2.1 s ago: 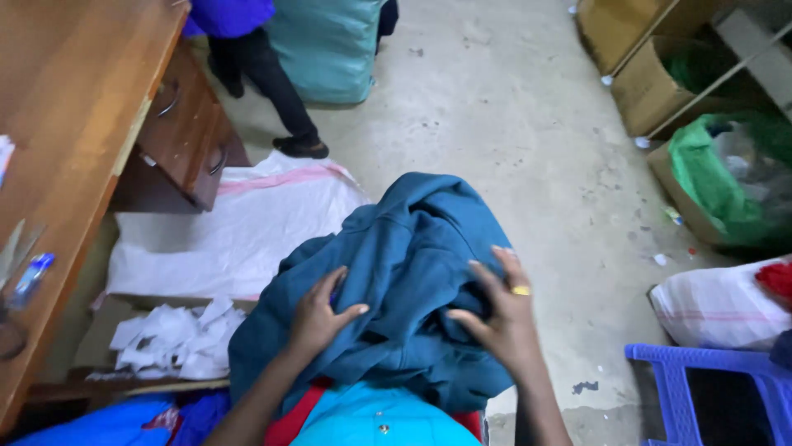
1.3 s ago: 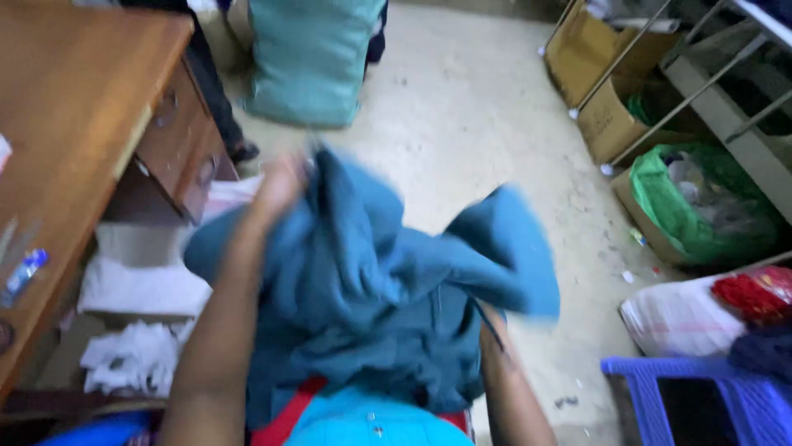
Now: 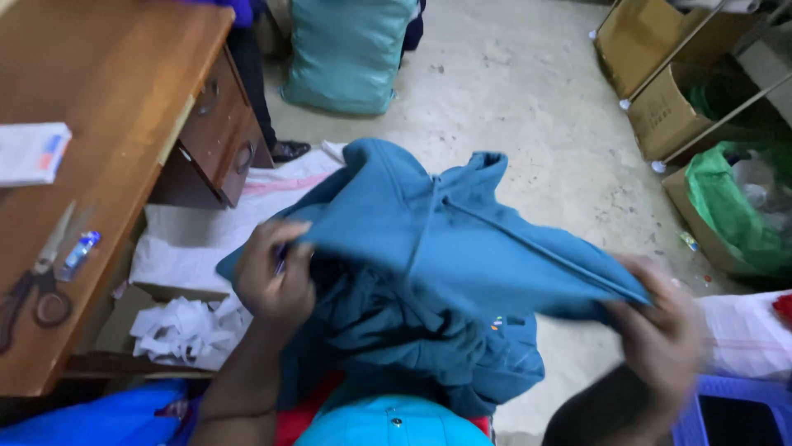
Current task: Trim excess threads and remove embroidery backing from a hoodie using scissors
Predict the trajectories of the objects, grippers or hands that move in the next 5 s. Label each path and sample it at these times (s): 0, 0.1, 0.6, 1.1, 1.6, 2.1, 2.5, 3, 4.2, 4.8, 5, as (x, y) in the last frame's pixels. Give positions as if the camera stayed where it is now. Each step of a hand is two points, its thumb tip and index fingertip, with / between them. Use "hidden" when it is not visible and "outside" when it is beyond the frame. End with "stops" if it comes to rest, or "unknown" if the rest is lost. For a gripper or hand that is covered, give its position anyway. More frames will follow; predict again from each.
teal hoodie with embroidered logo: (421, 254) (460, 288) (401, 295) (409, 293) (393, 280) (396, 283) (397, 282) (397, 283) (389, 278) stops
purple thread snips: (281, 258) hidden (372, 237) (371, 240) (401, 250) (415, 255) (447, 262) (446, 264) (397, 252) (397, 269) (431, 272)
left hand: (311, 232)/(306, 230) (298, 285)/(291, 267) (380, 242)/(379, 239) (378, 253)/(378, 254) (401, 278)/(404, 270) (412, 298)/(417, 268) (419, 306)/(427, 290) (421, 306)/(428, 294) (400, 299)/(399, 277) (403, 315)/(403, 289) (423, 321)/(425, 299)
right hand: (600, 303)/(603, 265) (680, 336)/(664, 324) (473, 283)/(484, 263) (471, 283)/(466, 281) (403, 307)/(430, 269) (450, 293)/(446, 301) (452, 294)/(445, 302) (453, 295)/(446, 303) (470, 305)/(482, 271) (436, 273)/(429, 285) (439, 266)/(436, 281)

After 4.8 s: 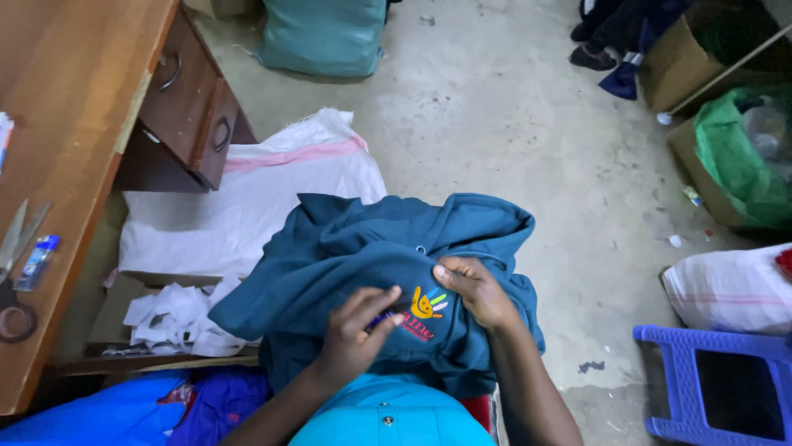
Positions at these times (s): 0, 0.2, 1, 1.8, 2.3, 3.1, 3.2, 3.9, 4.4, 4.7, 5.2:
teal hoodie with embroidered logo: (384, 279) (384, 284) (386, 281) (373, 293) (397, 274) (374, 290) (376, 287) (373, 258) (375, 274) stops
purple thread snips: (381, 320) (423, 313) (433, 299) (373, 381) hidden hidden hidden outside stops
left hand: (400, 317)/(398, 290) (422, 322)/(423, 300) (419, 315)/(426, 296) (421, 376)/(445, 358) outside unknown
right hand: (433, 271)/(426, 284) (436, 262)/(433, 277) (433, 265)/(433, 283) (443, 259)/(443, 273) (463, 297)/(458, 260) (429, 338)/(408, 338) (437, 306)/(418, 300) (384, 340)/(374, 298) (397, 292)/(389, 277) (391, 295)/(388, 294) (398, 286)/(384, 260)

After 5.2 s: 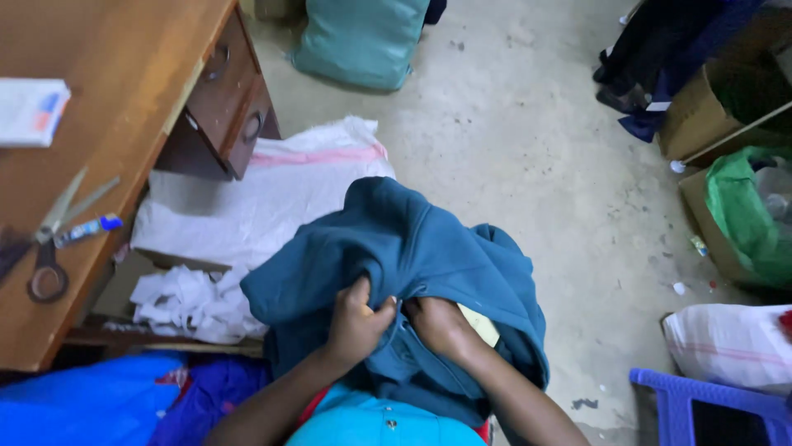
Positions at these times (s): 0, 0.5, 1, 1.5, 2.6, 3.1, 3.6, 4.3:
teal hoodie with embroidered logo: (396, 291) (401, 291) (401, 299) (392, 304) (397, 305) (395, 311) (401, 310) (403, 286)
white embroidery backing sheet: hidden hidden (436, 260) (452, 246) (399, 310) (418, 305) (400, 287) (445, 273)
left hand: (392, 298)/(382, 291) (377, 272)/(346, 229) (364, 270)/(372, 223) (434, 381)/(413, 381) (421, 363)/(414, 375) (372, 301)/(373, 283) (382, 316)/(372, 313) (418, 317)/(410, 284)
right hand: (418, 306)/(407, 279) (391, 335)/(369, 308) (451, 255)/(457, 242) (469, 209)/(480, 217) (404, 278)/(396, 267) (461, 311)/(466, 270) (442, 240)/(433, 231) (420, 335)/(427, 300)

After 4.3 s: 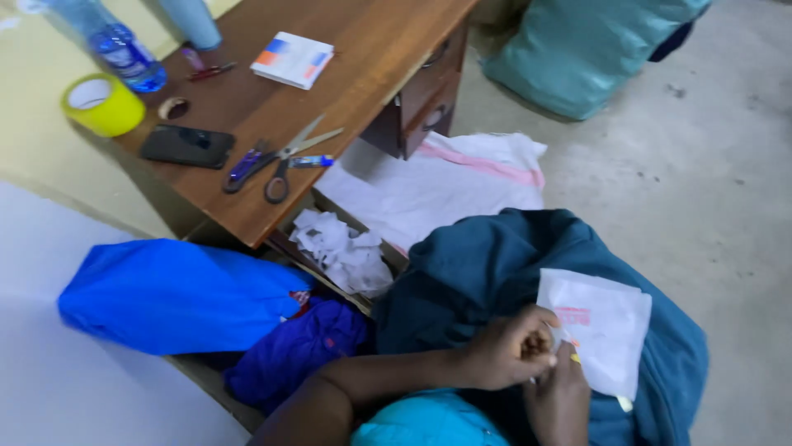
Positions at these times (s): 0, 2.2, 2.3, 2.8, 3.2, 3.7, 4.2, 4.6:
teal hoodie with embroidered logo: (538, 322) (538, 314) (532, 314) (525, 327) (534, 339) (533, 341) (532, 337) (540, 337)
large black-handled scissors: (285, 154) (284, 143) (280, 149) (264, 159) (302, 162) (484, 351) (456, 371) (489, 350)
left hand: (550, 360)/(555, 323) (311, 161)/(287, 159) (302, 168)/(282, 169) (292, 183)/(273, 179) (296, 202)/(296, 198) (442, 387)/(437, 376) (416, 397)/(410, 393) (447, 385)/(445, 376)
right hand: (530, 378)/(552, 348) (584, 366)/(573, 349) (574, 368)/(568, 355) (567, 358)/(553, 355) (605, 348)/(593, 325) (583, 330)/(563, 318) (579, 328)/(552, 339) (568, 344)/(545, 345)

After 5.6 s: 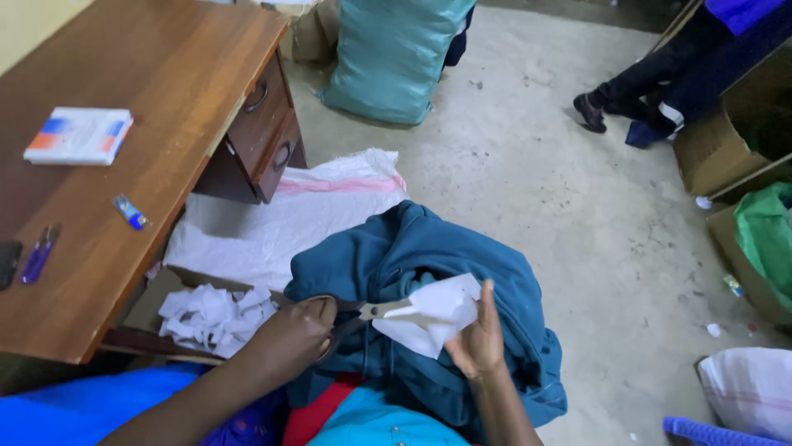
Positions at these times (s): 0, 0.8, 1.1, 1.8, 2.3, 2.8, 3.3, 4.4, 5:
teal hoodie with embroidered logo: (421, 310) (421, 299) (413, 291) (404, 300) (392, 306) (408, 304) (408, 312) stops
large black-handled scissors: (368, 311) (375, 339) (388, 340) (386, 342) (406, 272) (399, 277) (386, 287) (382, 334) (388, 330)
white embroidery backing sheet: (433, 315) (450, 335) (445, 341) (468, 322) (461, 307) (454, 308) (439, 283) (416, 300) (409, 306)
left hand: (324, 332)/(327, 324) (327, 366)/(326, 355) (343, 368)/(342, 356) (354, 374)/(355, 366) (411, 322)/(403, 314) (399, 332)/(393, 322) (398, 346)/(395, 333) (365, 400)/(371, 397) (393, 375)/(391, 379)
right hand: (489, 283)/(440, 277) (443, 336)/(440, 330) (423, 347)/(424, 347) (523, 318)/(534, 280) (514, 328)/(489, 318) (502, 302)/(474, 290) (455, 270)/(473, 289) (430, 305)/(416, 316) (421, 317)/(412, 331)

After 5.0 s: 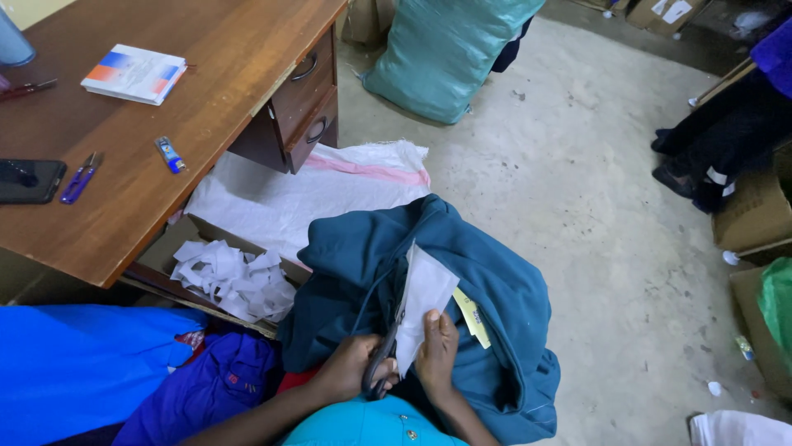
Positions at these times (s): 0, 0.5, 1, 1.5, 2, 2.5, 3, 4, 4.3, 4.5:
teal hoodie with embroidered logo: (421, 310) (427, 304) (423, 302) (421, 299) (421, 298) (424, 295) (409, 285) (430, 315) (429, 306) (431, 303)
large black-handled scissors: (398, 320) (365, 315) (349, 332) (380, 334) (378, 313) (332, 261) (240, 247) (440, 270) (467, 266) (474, 272)
white embroidery backing sheet: (422, 301) (427, 320) (428, 327) (415, 338) (416, 347) (357, 324) (264, 270) hidden hidden hidden
left hand: (396, 364)/(393, 367) (323, 346)/(324, 335) (299, 356)/(302, 347) (343, 368)/(336, 364) (354, 357)/(342, 352) (347, 319)/(340, 304) (245, 268)/(233, 267) (442, 289)/(439, 270) (457, 302)/(446, 280) (475, 319)/(450, 284)
right hand: (433, 314)/(421, 325) (435, 314)/(436, 294) (426, 302)/(428, 301) (418, 319)/(418, 317) (415, 324)/(416, 328) (365, 338)/(379, 296) (442, 310)/(440, 313) (482, 343)/(484, 342) (475, 331)/(478, 322) (463, 322)/(463, 313)

